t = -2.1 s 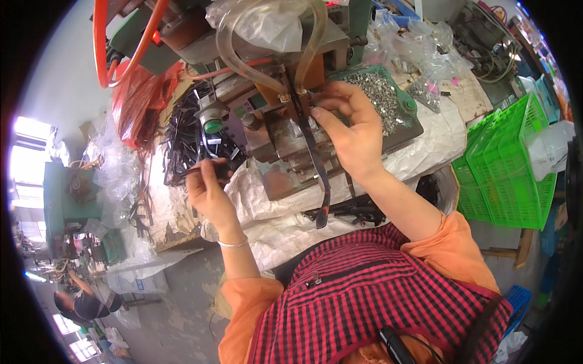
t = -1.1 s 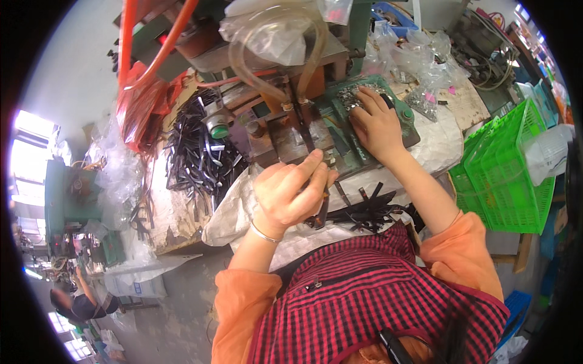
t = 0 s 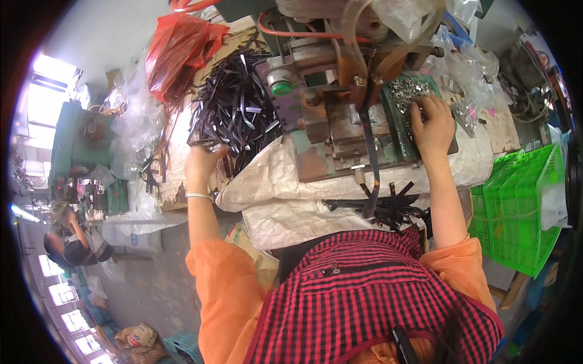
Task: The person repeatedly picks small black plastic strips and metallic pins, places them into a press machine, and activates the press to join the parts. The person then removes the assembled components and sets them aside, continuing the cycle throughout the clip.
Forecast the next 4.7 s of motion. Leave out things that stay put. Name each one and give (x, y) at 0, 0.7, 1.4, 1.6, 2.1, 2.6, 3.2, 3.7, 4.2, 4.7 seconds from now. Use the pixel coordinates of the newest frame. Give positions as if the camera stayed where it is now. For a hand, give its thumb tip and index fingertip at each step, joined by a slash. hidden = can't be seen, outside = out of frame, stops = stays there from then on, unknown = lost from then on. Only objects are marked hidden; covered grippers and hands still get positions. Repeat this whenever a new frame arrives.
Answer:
black plastic strip: (208, 145) (228, 131) (226, 106) (274, 123) (357, 157) (378, 157) (378, 157) (361, 151) (379, 182) (379, 182)
left hand: (222, 146)/(212, 155) (226, 119)/(228, 115) (264, 90)/(257, 86) (345, 154)/(345, 150) (369, 155)/(375, 152) (287, 139)/(274, 126) (293, 128)/(282, 127) (288, 129)/(279, 128) (290, 129)/(279, 129) (293, 128)/(281, 128)
right hand: (418, 104)/(420, 103) (407, 93)/(400, 82) (366, 111)/(358, 72) (406, 125)/(402, 89) (428, 103)/(431, 100) (435, 108)/(435, 100) (439, 116)/(440, 109) (369, 104)/(378, 85) (377, 125)/(381, 87) (424, 126)/(431, 122)

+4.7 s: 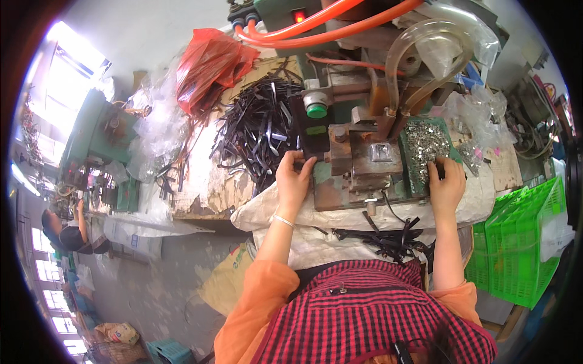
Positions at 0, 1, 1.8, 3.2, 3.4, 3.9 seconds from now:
left hand: (314, 159)/(303, 157) (314, 159)/(302, 156) (260, 134)/(267, 128) (310, 159)/(299, 150) (314, 153)/(301, 147) (246, 165)/(238, 167)
right hand: (433, 165)/(439, 162) (447, 156)/(447, 153) (438, 156)/(440, 151) (433, 153)/(433, 147) (433, 151)/(433, 147) (428, 149)/(427, 143)

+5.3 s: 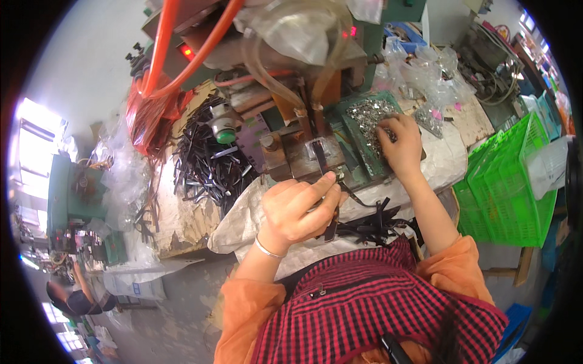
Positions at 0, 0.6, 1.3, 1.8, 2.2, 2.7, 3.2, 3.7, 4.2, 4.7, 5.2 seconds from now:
black plastic strip: (327, 179) (342, 182) (342, 182) (330, 183) (358, 200) (358, 200) (358, 200) (358, 200) hidden hidden hidden
black plastic strip: hidden hidden (188, 169) (210, 188) (316, 179) (325, 179) (338, 189) (338, 189) (331, 187) (357, 194) (357, 194)
left hand: (338, 193)/(338, 189) (190, 205)/(186, 200) (189, 171)/(188, 168) (212, 177)/(214, 171) (319, 191)/(317, 189) (338, 196)/(337, 191) (226, 194)/(211, 183) (266, 171)/(255, 161) (260, 174)/(249, 161) (260, 172)/(248, 163) (263, 170)/(249, 162)
right hand: (379, 131)/(382, 126) (398, 119)/(396, 114) (390, 146)/(389, 137) (326, 138)/(332, 115) (343, 152)/(339, 124) (362, 121)/(364, 116) (407, 119)/(402, 113) (394, 133)/(392, 125) (327, 137)/(333, 114) (345, 155)/(339, 121) (355, 115)/(357, 112)

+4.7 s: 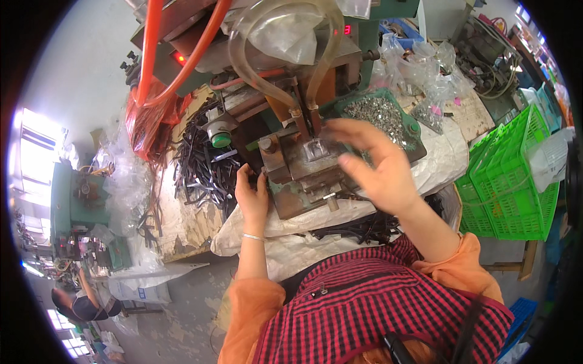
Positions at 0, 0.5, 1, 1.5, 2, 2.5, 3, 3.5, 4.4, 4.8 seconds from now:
right hand: (346, 155)/(339, 121) (356, 114)/(358, 111) (365, 111)/(365, 107) (352, 151)/(356, 149) (351, 205)/(358, 203) (391, 163)/(395, 152) (384, 135)/(388, 130) (392, 107)/(391, 101) (420, 118)/(413, 115) (404, 113)/(398, 110)

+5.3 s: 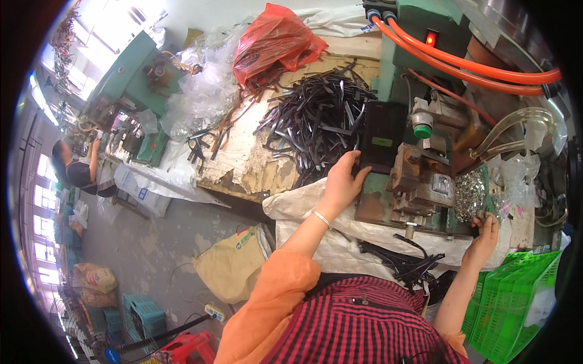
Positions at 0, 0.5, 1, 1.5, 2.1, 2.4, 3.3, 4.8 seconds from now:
black plastic strip: hidden hidden (264, 125) (425, 216) (436, 219) (436, 219) (428, 218) (441, 241)
left hand: (368, 169)/(360, 153) (348, 164)/(340, 153) (271, 123)/(267, 121) (431, 222)/(442, 223) (374, 165)/(372, 148) (369, 111)/(367, 106) (295, 124)/(309, 120) (435, 201)/(440, 223)
right hand: (491, 220)/(486, 214) (489, 226)/(484, 221) (488, 220)/(485, 216) (492, 194)/(494, 192) (478, 200)/(481, 195) (482, 203)/(482, 199) (452, 177)/(460, 166) (472, 203)/(475, 201)

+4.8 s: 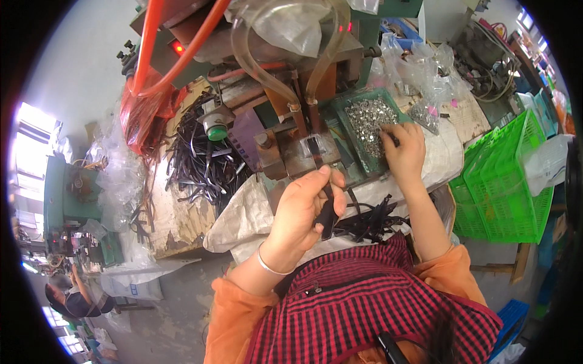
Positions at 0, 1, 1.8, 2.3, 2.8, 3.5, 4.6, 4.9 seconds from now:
black plastic strip: (326, 187) (346, 176) (330, 181) hidden hidden hidden hidden hidden
black plastic strip: hidden hidden (208, 172) (255, 236) (330, 177) (349, 171) (327, 184) (338, 205)
black plastic strip: hidden hidden hidden hidden hidden hidden (187, 177) (276, 239)
left hand: (321, 164)/(340, 180) (251, 142)/(230, 143) (205, 172)/(206, 165) (299, 199)/(285, 188) (340, 187)/(335, 180) (261, 165)/(251, 165) (200, 170)/(210, 171) (287, 195)/(288, 192)
right hand: (386, 133)/(388, 129) (384, 120)/(379, 117) (325, 133)/(330, 111) (326, 151)/(329, 115) (386, 120)/(387, 116) (386, 121)/(385, 114) (319, 134)/(326, 106) (344, 157)/(345, 120)

